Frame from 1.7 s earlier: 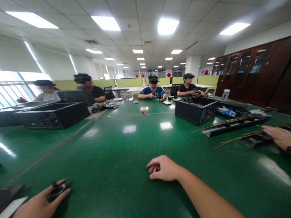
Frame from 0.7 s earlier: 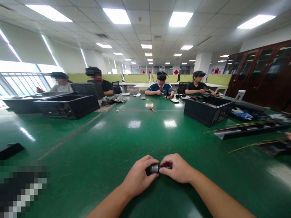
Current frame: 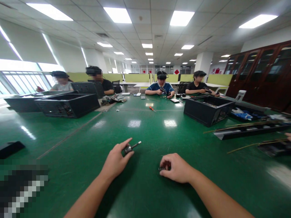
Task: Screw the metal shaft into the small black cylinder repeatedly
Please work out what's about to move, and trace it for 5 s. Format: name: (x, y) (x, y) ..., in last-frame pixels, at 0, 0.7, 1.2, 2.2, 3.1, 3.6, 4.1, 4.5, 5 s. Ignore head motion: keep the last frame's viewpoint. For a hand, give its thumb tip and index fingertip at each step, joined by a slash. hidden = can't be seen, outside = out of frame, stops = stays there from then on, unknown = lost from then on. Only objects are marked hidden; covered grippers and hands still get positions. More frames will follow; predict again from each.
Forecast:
metal shaft with cylindrical base: (130, 148) (108, 154) (85, 160) (85, 160) (108, 151) (152, 162) stops
small black coil spring: (161, 170) (161, 169) (159, 166) hidden hidden (158, 161) (160, 165) stops
left hand: (131, 152)/(131, 144) (94, 150)/(78, 140) (150, 168)/(157, 162) (84, 149)/(79, 150) (114, 154)/(111, 150) (152, 167)/(156, 160) (155, 170)/(157, 163) (154, 170)/(156, 162) (153, 168)/(155, 161)
right hand: (161, 175)/(161, 171) (161, 174)/(161, 170) (158, 171)/(158, 171) (158, 180)/(155, 169) (159, 177)/(155, 160) (160, 178)/(159, 167) (160, 168)/(159, 168) stops

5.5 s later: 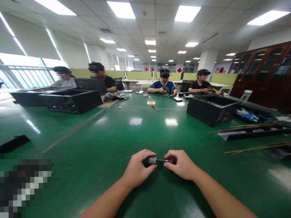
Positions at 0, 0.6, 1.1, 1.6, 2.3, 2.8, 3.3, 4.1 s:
metal shaft with cylindrical base: (155, 160) (153, 159) (115, 145) (84, 149) (89, 152) stops
left hand: (154, 165)/(157, 157) (153, 163)/(154, 155) (121, 146)/(117, 142) (90, 146)/(85, 145) (145, 149)/(145, 146) (88, 142)/(84, 138) (84, 141)/(79, 140) (90, 139)/(76, 130)
right hand: (166, 165)/(164, 163) (168, 162)/(166, 160) (167, 161)/(166, 159) (165, 162)/(164, 159) (162, 159)/(159, 165) (160, 167)/(156, 161) (160, 170)/(156, 162) (160, 174)/(156, 164)

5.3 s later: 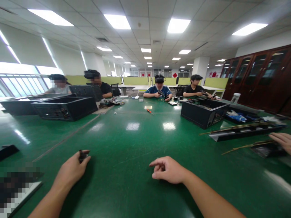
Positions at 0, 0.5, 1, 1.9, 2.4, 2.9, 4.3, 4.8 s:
metal shaft with cylindrical base: (83, 156) (150, 171) (149, 173) (92, 148) (86, 154) (78, 163) stops
small black coil spring: hidden (155, 171) (157, 173) (161, 168) (161, 168) (157, 165) hidden hidden
left hand: (91, 155)/(90, 153) (148, 175)/(155, 159) (150, 179)/(154, 164) (100, 148)/(97, 148) (87, 155)/(79, 148) (120, 153)/(114, 140) unknown
right hand: (152, 179)/(149, 168) (161, 177)/(158, 163) (155, 177)/(154, 172) (160, 173)/(159, 171) (160, 174)/(160, 171) (157, 170)/(155, 169) (157, 176)/(152, 166) (156, 177)/(152, 166)

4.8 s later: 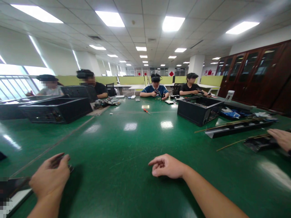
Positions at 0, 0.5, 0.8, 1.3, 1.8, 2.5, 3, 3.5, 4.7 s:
metal shaft with cylindrical base: (70, 168) (86, 157) (148, 163) (146, 160) (146, 163) (143, 163) (142, 162) (142, 161) (62, 161)
small black coil spring: hidden hidden (155, 162) (156, 165) (156, 166) (155, 165) (157, 163) (160, 162) (160, 162)
right hand: (153, 177)/(148, 167) (153, 174)/(149, 161) (158, 160)/(157, 144) (156, 172)/(152, 161) (155, 169)/(153, 167) (156, 168)/(154, 167) (159, 167)/(156, 165) (160, 165)/(158, 164) (161, 166)/(159, 163)

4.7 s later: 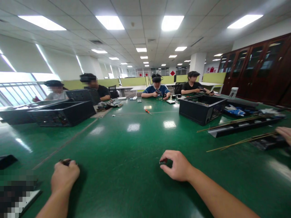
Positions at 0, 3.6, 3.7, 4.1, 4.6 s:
metal shaft with cylindrical base: (66, 162) hidden (72, 160) (149, 163) (152, 173)
small black coil spring: (162, 163) hidden hidden (152, 161) (157, 172)
right hand: (163, 167)/(161, 164) (155, 185)/(151, 176) (155, 183)/(150, 173) (164, 158)/(159, 153) (159, 178)/(155, 166)

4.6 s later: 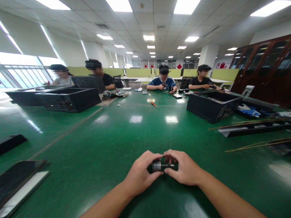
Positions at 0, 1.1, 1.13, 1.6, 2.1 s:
small black coil spring: (165, 166) (166, 163) (166, 163) (167, 162) (169, 161)
right hand: (168, 172)/(163, 160) (166, 166)/(164, 165) (166, 166)/(164, 166) (166, 164)/(165, 164) (169, 166)/(167, 164)

